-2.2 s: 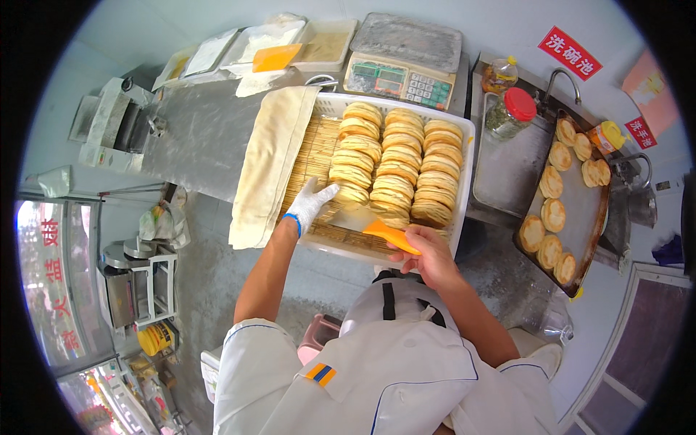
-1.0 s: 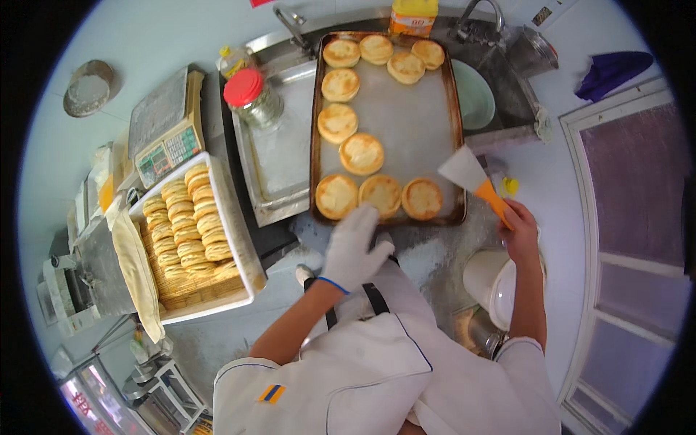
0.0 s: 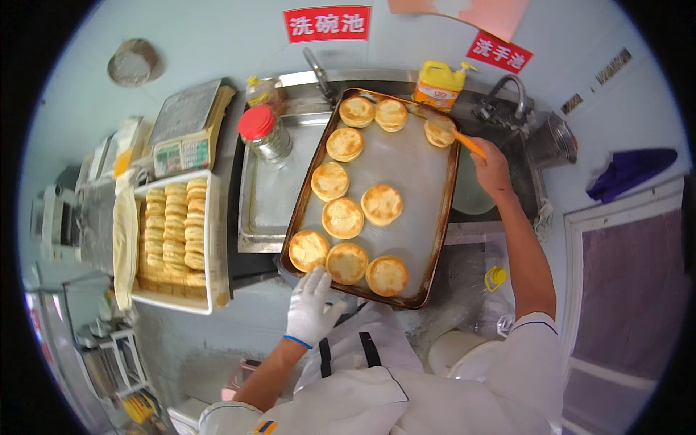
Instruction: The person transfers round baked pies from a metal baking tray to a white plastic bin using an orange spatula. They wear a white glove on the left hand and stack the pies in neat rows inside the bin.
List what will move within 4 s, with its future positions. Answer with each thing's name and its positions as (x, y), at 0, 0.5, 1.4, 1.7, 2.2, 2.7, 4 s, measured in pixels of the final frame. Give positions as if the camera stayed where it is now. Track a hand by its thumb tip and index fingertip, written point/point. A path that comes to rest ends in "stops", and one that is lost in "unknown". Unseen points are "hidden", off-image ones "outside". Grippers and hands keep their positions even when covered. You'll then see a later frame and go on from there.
orange-handled spatula: (461, 138) (469, 141) (437, 131) (456, 158) (416, 198) (408, 177) (370, 180)
round baked pie: (382, 204) (381, 229) stops
round baked pie: (439, 132) (430, 144) (370, 191) (370, 191) (366, 188) (370, 185) (331, 172)
round baked pie: (390, 114) (390, 114) (392, 166) (392, 152) stops
left hand: (341, 307)/(327, 278) (358, 321)/(334, 302) (383, 306)/(355, 288) (379, 229)/(359, 208) (376, 201)/(359, 186) (392, 195)/(372, 181) (337, 173)/(319, 167)
right hand: (473, 157)/(471, 142) (484, 150)/(481, 137) (458, 131)/(452, 126) (474, 146)/(471, 148) (436, 188)/(431, 191) (425, 168)/(421, 172) (390, 170)/(386, 172)

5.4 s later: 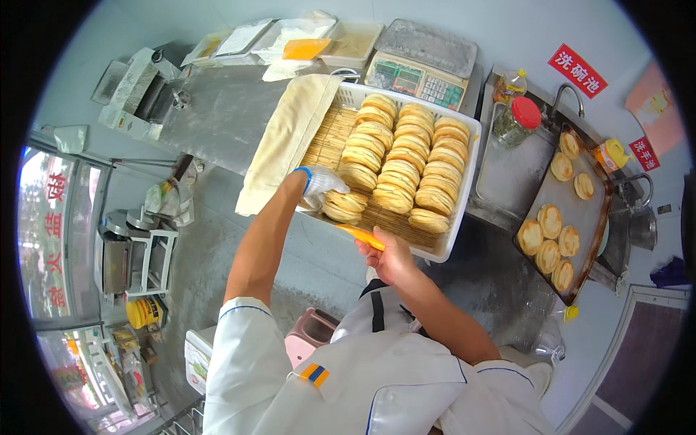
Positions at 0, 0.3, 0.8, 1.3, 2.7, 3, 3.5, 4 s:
orange-handled spatula: (357, 233) (349, 228) (369, 243) (405, 231) (400, 230) (394, 229) (393, 222) (438, 219)
left hand: (349, 192)/(344, 189) (349, 181)/(338, 183) (354, 189)/(342, 177) (357, 181)/(350, 177) (353, 204)/(329, 180) (357, 201)/(339, 184) (351, 199)/(315, 171) (342, 192)/(316, 168)
right hand: (376, 226)/(362, 233) (370, 223)/(356, 231) (404, 248)/(393, 256) (424, 248)/(423, 241) (412, 251)/(418, 239) (404, 247)/(409, 237) (404, 238)/(409, 229) (461, 244)/(459, 234)

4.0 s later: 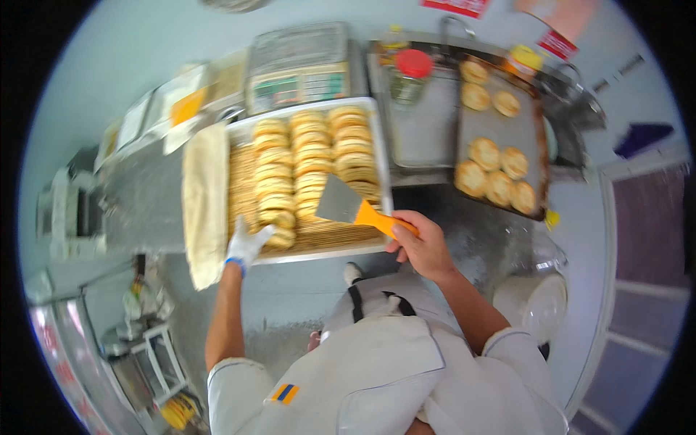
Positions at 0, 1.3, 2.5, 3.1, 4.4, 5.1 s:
orange-handled spatula: (364, 213) (531, 176) (532, 206) (476, 133) (274, 104) (348, 115)
round baked pie: (513, 163) (523, 159) (520, 190) (437, 117) (250, 142) (247, 146)
round baked pie: (523, 197) (523, 197) (519, 201) (452, 128) (254, 155) (249, 161)
left hand: (273, 228)/(243, 215) (523, 177)/(520, 157) (523, 195)/(510, 168) (458, 116)/(423, 108) (252, 159)/(229, 145) (242, 165)/(225, 156)
right hand: (396, 227)/(392, 217) (547, 184)/(540, 182) (551, 210)/(545, 208) (506, 142)/(496, 137) (290, 104)/(289, 94) (377, 117)/(374, 115)

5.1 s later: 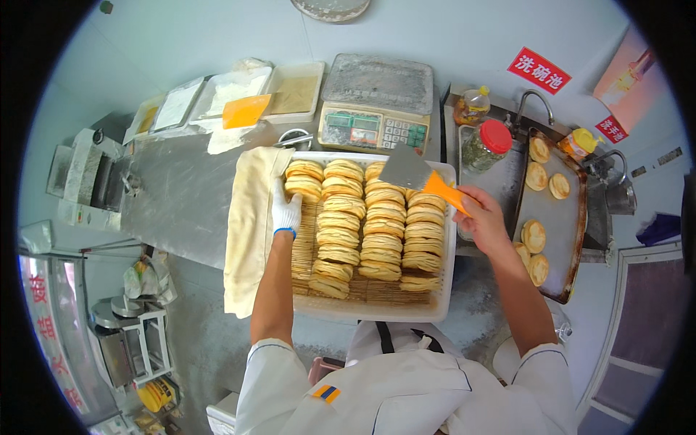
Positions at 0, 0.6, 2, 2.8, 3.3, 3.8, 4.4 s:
orange-handled spatula: (432, 183) (443, 190) (553, 152) (553, 222) (556, 225) (560, 258) (557, 240)
round baked pie: (538, 150) (538, 150) (538, 150) (532, 181) (553, 200) (538, 236) (546, 220)
round baked pie: (533, 235) (533, 235) (533, 235) (533, 235) (533, 235) (542, 232) (552, 229)
left hand: (298, 194)/(279, 178) (296, 200)/(276, 182) (511, 257)/(505, 233) (533, 182)/(532, 166) (554, 209)/(554, 190) (535, 240)/(530, 219) (554, 229)/(534, 207)
right hand: (462, 196)/(456, 188) (475, 206)/(467, 198) (559, 163)/(558, 153) (567, 228)/(561, 229) (570, 235)/(563, 231) (572, 262)/(567, 261) (574, 245)/(568, 241)

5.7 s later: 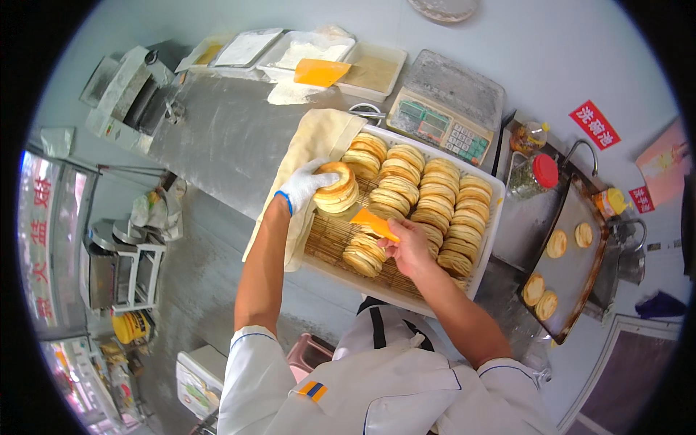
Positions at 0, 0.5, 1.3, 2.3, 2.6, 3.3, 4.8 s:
orange-handled spatula: (368, 220) (362, 215) (365, 218) (379, 228) (384, 228) (402, 234) (557, 267)
round baked pie: (333, 181) (343, 182) (355, 177) (356, 178) (356, 179) (356, 172) hidden
round baked pie: (338, 197) (340, 195) (352, 193) (352, 194) (351, 194) (354, 189) hidden
left hand: (339, 177)/(336, 167) (350, 172)/(339, 178) (363, 174)/(348, 164) (362, 185)/(339, 163) (360, 183)/(342, 166) (359, 170)/(336, 163) (553, 244)/(551, 222)
right hand: (391, 217)/(385, 221) (385, 210)/(370, 216) (386, 214)/(382, 220) (406, 230)/(401, 235) (413, 232)/(407, 234) (434, 239)/(425, 241) (564, 278)/(559, 276)

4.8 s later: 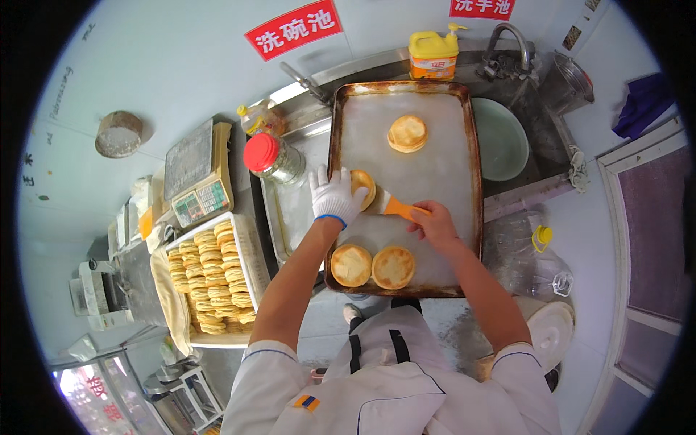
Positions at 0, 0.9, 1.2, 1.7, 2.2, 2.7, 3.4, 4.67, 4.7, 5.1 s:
orange-handled spatula: (394, 206) (448, 173) (434, 179) (217, 300) (202, 316) (201, 312) (198, 324) (476, 280) (475, 279) (436, 271)
round baked pie: (407, 134) (407, 144) (413, 164) (202, 288) (196, 306) (203, 297) (204, 300) hidden hidden hidden
round baked pie: (358, 190) (406, 129) (405, 153) (187, 286) (185, 303) (192, 293) (192, 295) hidden hidden hidden
left hand: (363, 188)/(345, 168) (412, 127)/(393, 125) (410, 148)/(396, 145) (179, 280)/(184, 266) (187, 293)/(194, 295) (184, 287)/(197, 284) (191, 294)/(193, 284) (388, 294)/(375, 259) (393, 287)/(379, 253) (398, 282)/(378, 245)
right hand: (414, 210)/(414, 208) (469, 185)/(467, 184) (454, 186)/(452, 182) (232, 297)/(233, 295) (205, 309)/(207, 312) (205, 304)/(209, 310) (202, 319)/(209, 321) (498, 290)/(497, 283) (497, 285)/(496, 278) (463, 273)/(459, 267)

